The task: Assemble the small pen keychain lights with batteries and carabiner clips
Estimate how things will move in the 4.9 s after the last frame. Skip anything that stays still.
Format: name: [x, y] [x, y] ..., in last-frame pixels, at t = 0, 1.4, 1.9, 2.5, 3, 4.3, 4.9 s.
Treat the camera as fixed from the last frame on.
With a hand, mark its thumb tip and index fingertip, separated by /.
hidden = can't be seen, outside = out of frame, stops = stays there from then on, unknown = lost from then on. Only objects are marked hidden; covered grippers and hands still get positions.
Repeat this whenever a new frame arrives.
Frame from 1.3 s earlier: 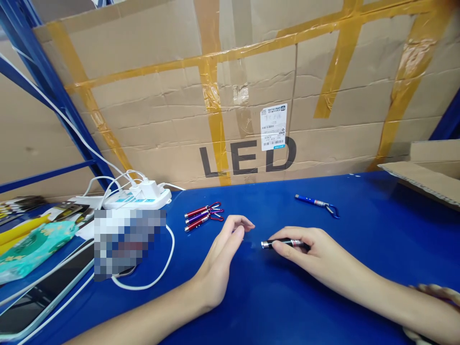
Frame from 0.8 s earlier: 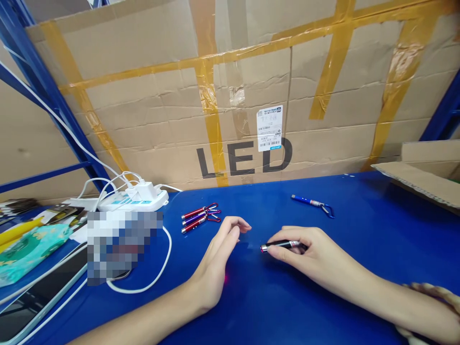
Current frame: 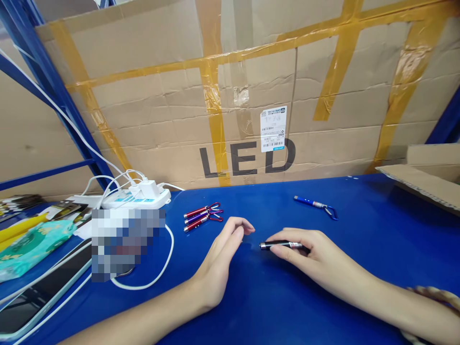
black pen keychain light: [285, 246] [305, 205] stops
red pen light body: [197, 223] hidden [227, 239] [263, 253] [264, 245] [252, 236] [240, 240]
red carabiner clip: [216, 218] [215, 219] [240, 226] hidden hidden hidden [295, 229]
small metal end cap: hidden hidden hidden hidden hidden [299, 244] [285, 231]
left hand: [241, 223]/[255, 232] [196, 222]/[201, 218] [231, 236]/[233, 235] [257, 250]/[260, 256] [259, 260]/[262, 258] [250, 238]/[256, 239] [251, 247]/[245, 249]
right hand: [268, 244]/[261, 247] [303, 205]/[293, 203] [274, 236]/[261, 223] [274, 253]/[255, 250] [274, 249]/[259, 250] [294, 252]/[291, 246] [291, 235]/[286, 228]

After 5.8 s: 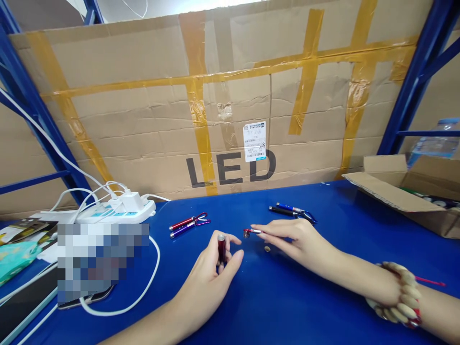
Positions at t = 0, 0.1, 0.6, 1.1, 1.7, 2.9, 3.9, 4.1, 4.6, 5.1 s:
red pen light body: [222, 249] [221, 250] [225, 252] [226, 255] [225, 251] [218, 250] [224, 255] [223, 253] [227, 257] [228, 258]
red carabiner clip: [253, 232] [250, 243] [246, 261] [245, 269] [251, 255] [246, 251] [255, 253] [259, 260] [254, 262] [248, 264]
small metal end cap: [246, 236] [243, 246] hidden hidden hidden [240, 251] [245, 260] [247, 268] hidden hidden
left hand: [239, 249]/[234, 252] [239, 247]/[232, 253] [250, 260]/[243, 259] [257, 262]/[235, 262] [246, 249]/[233, 260] [244, 253]/[229, 253] [245, 256]/[232, 261] [247, 255]/[234, 259] [250, 263]/[232, 264] [247, 258]/[234, 265]
right hand: [263, 237]/[248, 231] [260, 246]/[243, 239] [260, 262]/[241, 261] [260, 263]/[241, 261] [264, 257]/[251, 252] [253, 255]/[241, 254] [253, 256]/[257, 257] [255, 259]/[260, 264] [256, 264]/[258, 271] [254, 272]/[241, 266]

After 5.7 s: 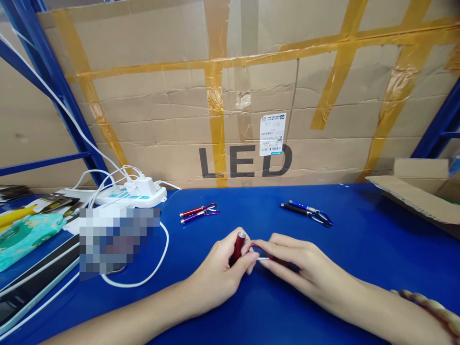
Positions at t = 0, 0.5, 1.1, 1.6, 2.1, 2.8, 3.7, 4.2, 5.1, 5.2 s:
red pen light body: [238, 247] [241, 251] [238, 246] [236, 249] [234, 244] [238, 250] [252, 261] [235, 240] [249, 249] [251, 251]
red carabiner clip: [260, 253] [261, 257] [262, 246] [258, 246] [272, 233] stops
small metal end cap: hidden hidden [254, 249] [257, 257] [245, 252] [251, 254] [251, 257] [250, 258] [267, 246] [268, 249]
button cell battery: hidden hidden hidden hidden [278, 245] [276, 245] [261, 255] hidden hidden hidden
left hand: [258, 248]/[245, 259] [260, 251]/[246, 263] [258, 246]/[244, 257] [266, 260]/[244, 254] [251, 255]/[241, 251] [257, 258]/[252, 261] [265, 262]/[269, 273] [247, 229]/[248, 248] [259, 249]/[268, 260] [262, 252]/[272, 262]
right hand: [264, 261]/[254, 263] [267, 267]/[256, 259] [270, 253]/[260, 256] [266, 253]/[253, 251] [276, 233]/[269, 229] [275, 243]/[270, 245] [260, 255]/[261, 260] [263, 265]/[242, 255] [273, 243]/[268, 248] [272, 245]/[268, 250]

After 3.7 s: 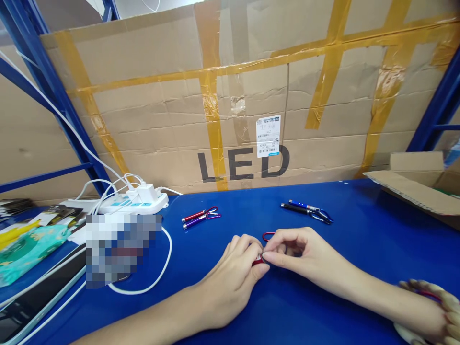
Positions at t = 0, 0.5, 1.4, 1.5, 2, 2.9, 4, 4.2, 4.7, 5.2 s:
red pen light body: [254, 262] [236, 242] [251, 250] [253, 252] [253, 255] [260, 264] [261, 273] [260, 270] [254, 255] [256, 260]
small metal end cap: [253, 258] [252, 259] [267, 247] [268, 249] [272, 250] [271, 261] [275, 273] [271, 268] [271, 252] [275, 260]
left hand: [266, 262]/[271, 273] [248, 231]/[249, 249] [260, 250]/[270, 260] [263, 253]/[274, 262] [262, 255]/[272, 263] [264, 266]/[279, 268] [260, 273]/[259, 285] [259, 270]/[256, 286] [260, 258]/[271, 254] [262, 263]/[274, 268]
right hand: [262, 256]/[263, 260] [265, 266]/[244, 257] [273, 243]/[269, 248] [272, 245]/[269, 250] [271, 246]/[268, 251] [267, 266]/[278, 273] [271, 269]/[281, 277] [268, 264]/[278, 275] [269, 253]/[274, 251] [290, 250]/[278, 258]

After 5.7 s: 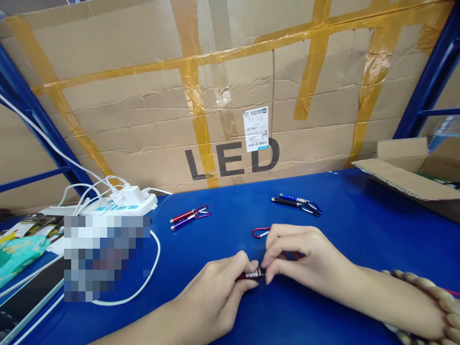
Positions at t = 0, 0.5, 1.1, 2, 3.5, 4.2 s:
red pen light body: [248, 274] [245, 266] [236, 256] [225, 248] [235, 252] [241, 253]
red carabiner clip: [262, 232] [262, 232] [262, 232] [253, 254] [254, 239] [249, 242]
small metal end cap: [262, 273] [260, 262] [252, 248] [226, 234] [239, 246] [247, 249]
left hand: [250, 277]/[248, 290] [249, 270]/[255, 274] [246, 251]/[250, 250] [245, 247]/[234, 254] [247, 249]/[244, 263] [247, 251]/[251, 280]
right hand: [260, 269]/[266, 277] [254, 260]/[258, 265] [256, 245]/[261, 249] [254, 262]/[252, 267] [262, 244]/[250, 245] [260, 252]/[243, 241]

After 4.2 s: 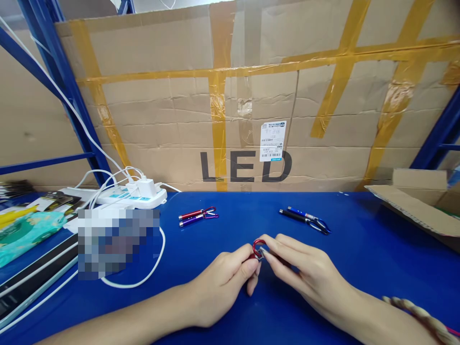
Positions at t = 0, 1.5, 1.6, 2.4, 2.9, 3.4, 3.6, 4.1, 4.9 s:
red pen light body: [252, 257] [230, 246] [232, 247] [230, 246] [233, 247] [239, 246] [246, 258] [252, 267] [257, 271]
small metal end cap: [259, 253] [272, 281] [272, 281] [267, 266] [263, 260] [264, 244] [265, 246] [268, 264] [267, 269]
left hand: [258, 256]/[259, 284] [255, 252]/[246, 251] [255, 249]/[246, 253] [246, 249]/[242, 250] [246, 244]/[242, 254] [249, 246]/[248, 258] [257, 260]/[260, 269] [264, 272]/[271, 277] [258, 270]/[274, 274]
right hand: [270, 258]/[254, 245] [269, 245]/[257, 247] [270, 243]/[259, 244] [260, 275]/[259, 269] [265, 261]/[256, 261] [268, 247]/[259, 242] [270, 248]/[257, 241] [262, 266]/[269, 271] [258, 276]/[280, 282]

